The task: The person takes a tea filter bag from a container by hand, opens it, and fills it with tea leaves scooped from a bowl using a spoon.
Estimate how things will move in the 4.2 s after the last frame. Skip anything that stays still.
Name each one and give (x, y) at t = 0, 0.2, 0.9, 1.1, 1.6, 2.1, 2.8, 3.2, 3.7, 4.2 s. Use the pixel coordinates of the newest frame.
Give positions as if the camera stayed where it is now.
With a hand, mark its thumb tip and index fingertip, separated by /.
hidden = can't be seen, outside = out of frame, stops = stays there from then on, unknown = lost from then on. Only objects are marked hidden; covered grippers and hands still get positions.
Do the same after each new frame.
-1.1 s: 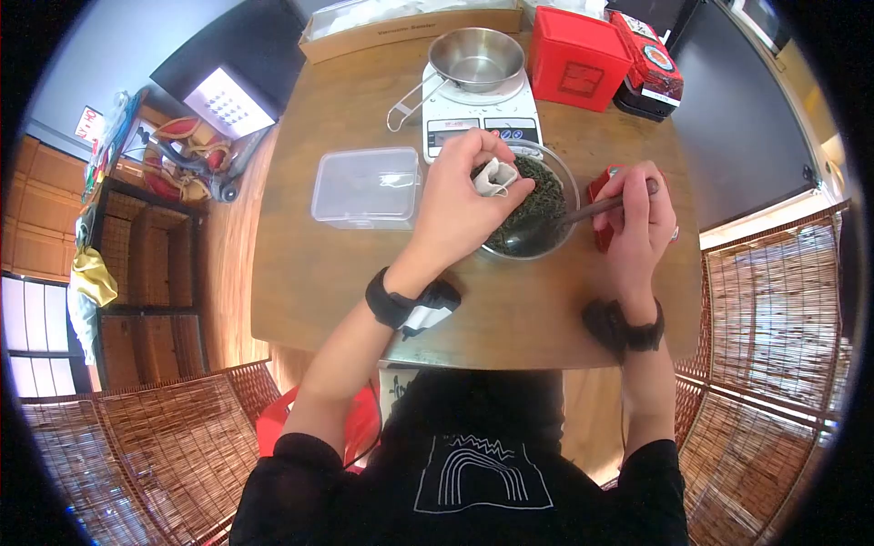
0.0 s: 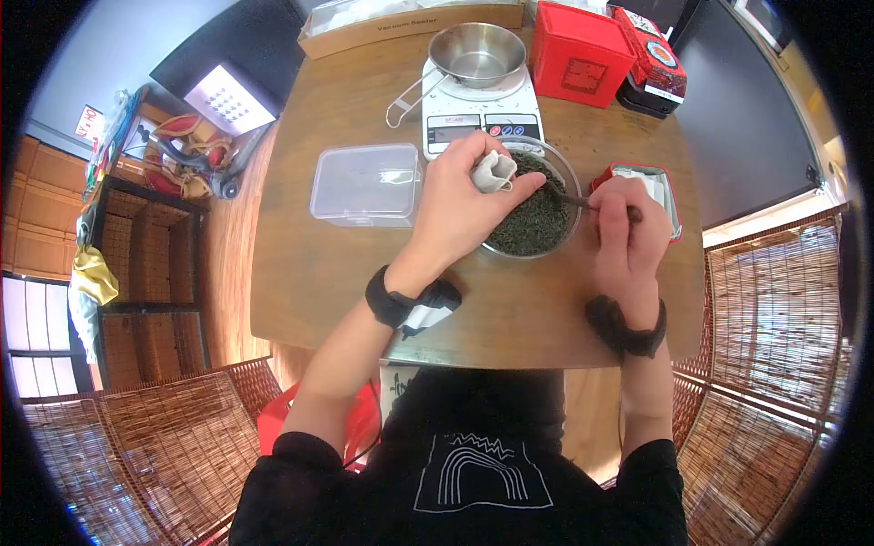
metal spoon with brown handle: (580, 203) (586, 197) (581, 194) (589, 196) (596, 177) (590, 168) (589, 178) (588, 177) (586, 183) (583, 189)
left hand: (535, 183)/(499, 170) (523, 179)/(501, 168) (527, 182)/(496, 178) (523, 182)/(493, 180) (519, 196)/(496, 176) (535, 197)/(499, 166) stops
right hand: (595, 192)/(596, 205) (626, 169)/(607, 193) (624, 148)/(601, 174) (644, 149)/(621, 171) (677, 153)/(653, 165) (672, 154)/(645, 159) (673, 160)/(644, 168) (671, 168)/(642, 171) (660, 184)/(634, 183) (651, 201)/(623, 195)

